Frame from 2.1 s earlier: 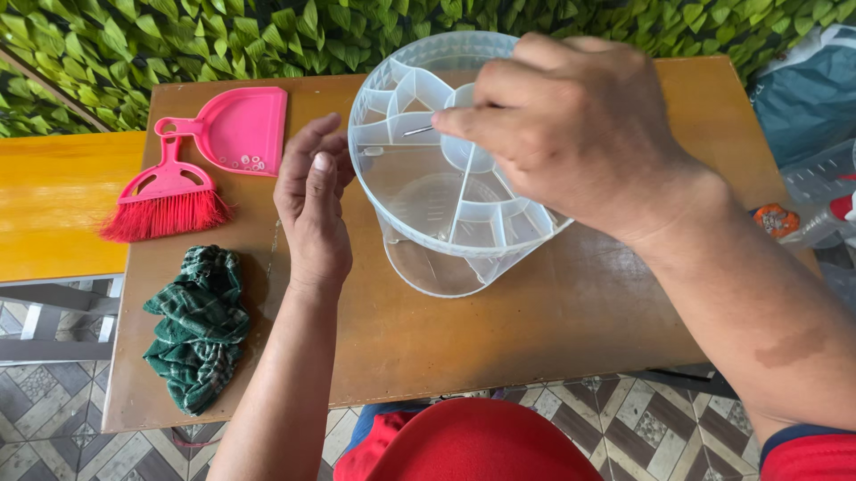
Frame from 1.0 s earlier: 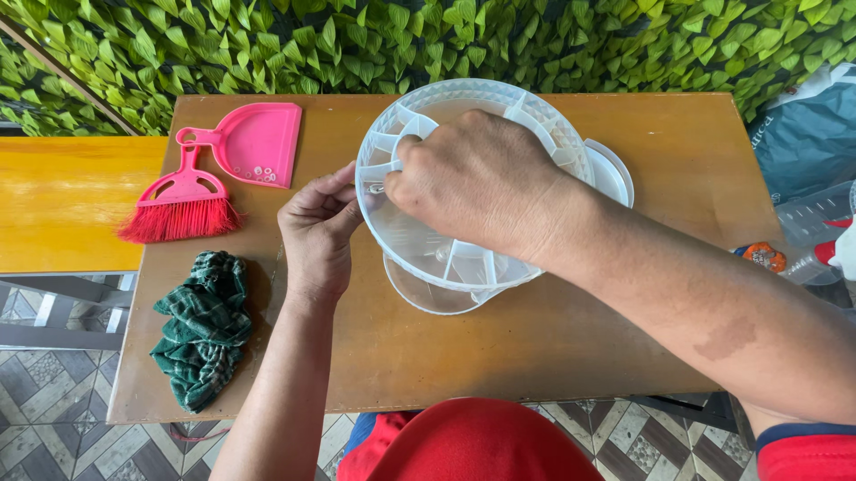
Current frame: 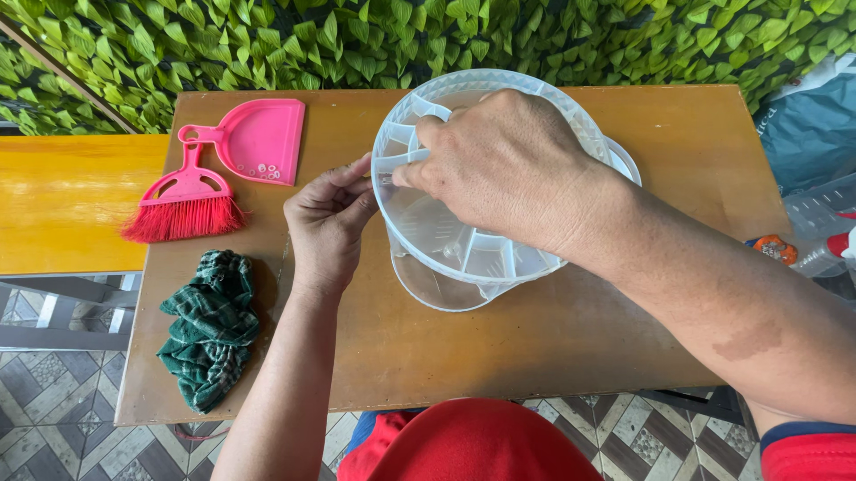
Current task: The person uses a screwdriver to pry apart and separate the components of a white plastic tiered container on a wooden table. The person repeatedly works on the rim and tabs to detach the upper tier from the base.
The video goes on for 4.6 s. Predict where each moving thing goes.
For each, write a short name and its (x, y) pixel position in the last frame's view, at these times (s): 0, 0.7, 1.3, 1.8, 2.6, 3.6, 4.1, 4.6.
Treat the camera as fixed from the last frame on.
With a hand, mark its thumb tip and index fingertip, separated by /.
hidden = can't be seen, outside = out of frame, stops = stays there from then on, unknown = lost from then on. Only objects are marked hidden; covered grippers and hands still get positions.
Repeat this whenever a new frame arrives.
small screwdriver with yellow and black handle: hidden (354, 266) (342, 222) (338, 211) hidden (264, 264) stops
round translucent compartment tray: (487, 175) (487, 175) (487, 175) (487, 175) (487, 175) (470, 182) (616, 158) (583, 117)
left hand: (381, 190)/(373, 161) (288, 238)/(306, 216) (267, 229)/(273, 221) (262, 152)/(265, 145) (257, 190)/(258, 184) (331, 136)/(348, 119) (348, 126)/(377, 117) (380, 218)/(393, 187)
right hand: (446, 173)/(413, 171) (375, 287)/(317, 241) (297, 238)/(246, 220) (359, 238)/(346, 215) (298, 226)/(295, 202) (624, 181)/(597, 150) (728, 158)/(713, 130) (614, 151)/(644, 139)

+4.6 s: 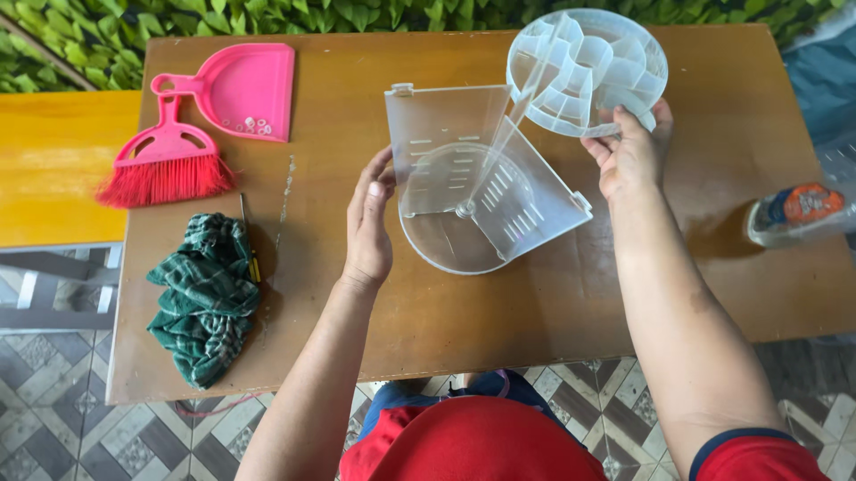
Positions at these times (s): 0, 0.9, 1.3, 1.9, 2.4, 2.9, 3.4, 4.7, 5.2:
small screwdriver with yellow and black handle: (249, 240) (249, 240) (249, 240) (249, 240) (249, 240) (249, 240) (249, 240) (353, 273) (442, 243)
round translucent compartment tray: (587, 72) (553, 65) stops
clear round base with divider panels: (468, 180) (473, 178) (476, 182) (453, 142) (458, 151) (441, 156) (438, 150) (438, 150) (428, 148)
left hand: (377, 181)/(389, 150) (414, 206)/(410, 190) (411, 207)/(408, 202) (402, 202)/(410, 210) (390, 214)/(406, 213) (376, 235)/(392, 229) (343, 250)/(349, 232) (298, 251)/(288, 230) (386, 240)/(370, 207)
right hand: (620, 107)/(651, 95) (568, 161)/(582, 123) (514, 254)/(510, 238) (550, 179)/(543, 163) (534, 164)/(527, 139) (507, 183)/(518, 131) (508, 229)/(516, 213) (379, 285)/(361, 276) (459, 252)/(452, 238)

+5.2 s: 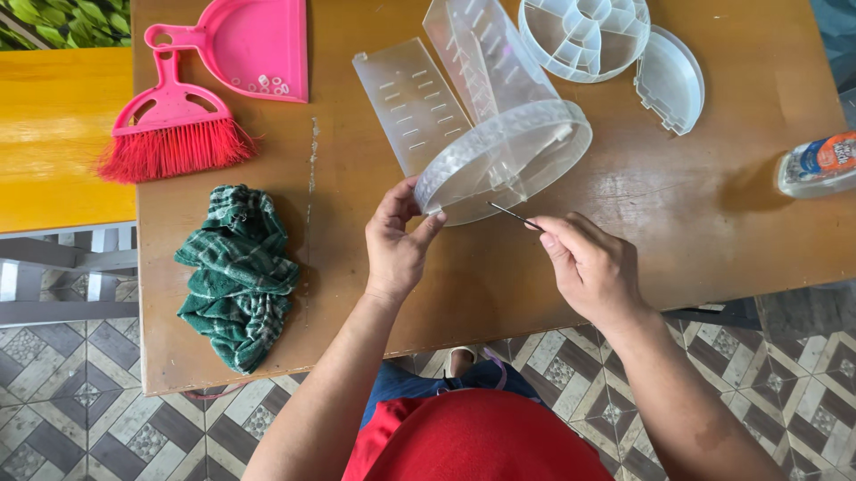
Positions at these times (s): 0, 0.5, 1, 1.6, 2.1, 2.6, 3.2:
clear round base with divider panels: (477, 118) (521, 114) (528, 112) (532, 112) (539, 117) (530, 120) (429, 139)
tiny clear rubber ring: hidden hidden (497, 211) (497, 211) (510, 220) (523, 229) (374, 229)
left hand: (442, 218)/(423, 183) (482, 220)/(477, 172) (487, 211)/(491, 176) (492, 210)/(494, 179) (494, 215)/(503, 192) (480, 221)/(486, 197) (375, 223)/(394, 210)
right hand: (543, 230)/(535, 217) (562, 242)/(535, 215) (558, 243)/(539, 221) (536, 245)/(523, 223) (543, 230)/(530, 219) (550, 241)/(530, 226) (397, 261)/(372, 234)

